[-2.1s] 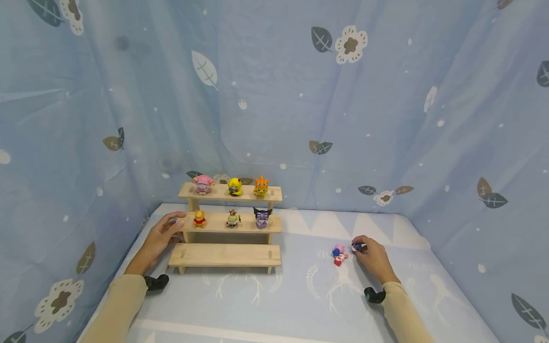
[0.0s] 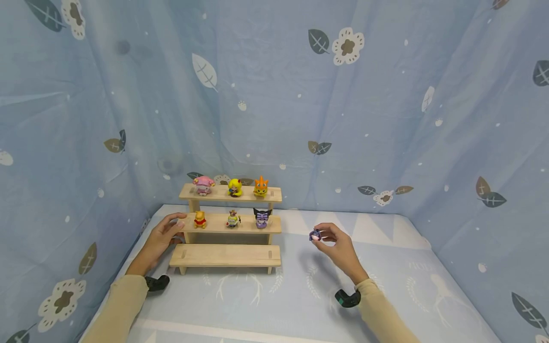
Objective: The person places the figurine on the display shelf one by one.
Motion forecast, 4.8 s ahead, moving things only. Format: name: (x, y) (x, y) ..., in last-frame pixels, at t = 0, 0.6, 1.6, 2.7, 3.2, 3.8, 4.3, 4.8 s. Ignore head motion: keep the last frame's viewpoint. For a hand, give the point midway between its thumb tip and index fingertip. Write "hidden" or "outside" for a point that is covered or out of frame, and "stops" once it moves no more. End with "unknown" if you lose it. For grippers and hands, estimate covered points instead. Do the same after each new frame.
dark blue figurine: (316, 235) (293, 239) (245, 246) (200, 249) (196, 252) stops
right hand: (311, 236) (288, 238) (239, 247) (192, 251) (187, 254) (188, 255) (202, 252) (233, 248)

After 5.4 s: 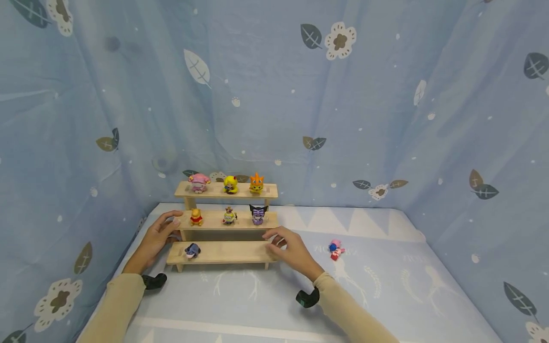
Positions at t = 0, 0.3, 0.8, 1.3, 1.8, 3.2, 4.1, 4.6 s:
right hand: (263, 242) (284, 242) (317, 240) (329, 240) (324, 240) (319, 247) (328, 242) (327, 245)

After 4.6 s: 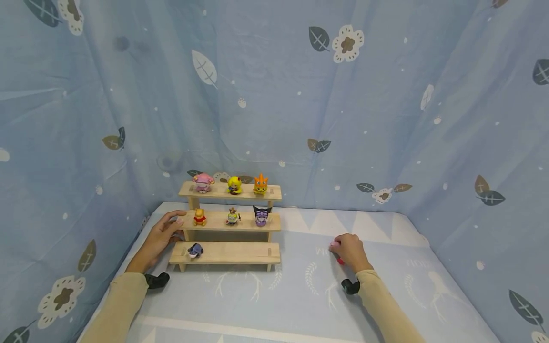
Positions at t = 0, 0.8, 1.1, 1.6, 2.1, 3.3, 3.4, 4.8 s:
pink and lavender figurine: (335, 245) (337, 236) (328, 234) (318, 236) (313, 237) (288, 242) (283, 242) (249, 248)
right hand: (330, 247) (330, 237) (323, 233) (315, 234) (307, 237) (284, 241) (279, 241) (245, 247)

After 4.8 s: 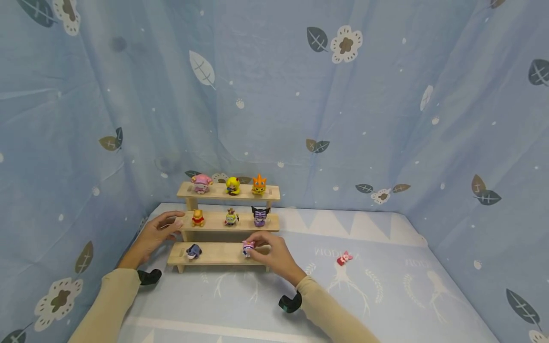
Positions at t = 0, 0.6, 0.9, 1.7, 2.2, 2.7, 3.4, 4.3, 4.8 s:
pink and lavender figurine: (248, 249) (233, 250) stops
right hand: (244, 247) (228, 249) (227, 249) (241, 249) (284, 247) (321, 249) (345, 249) (338, 253) (336, 254)

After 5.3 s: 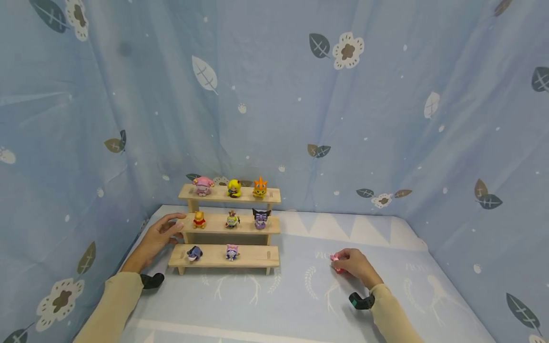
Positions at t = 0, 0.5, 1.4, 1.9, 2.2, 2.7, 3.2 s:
pink and red piglet figurine: (337, 262) (333, 250) (321, 247) (305, 244) (296, 244) (285, 245) (273, 246)
right hand: (332, 262) (329, 249) (316, 247) (300, 244) (291, 244) (279, 245) (268, 246)

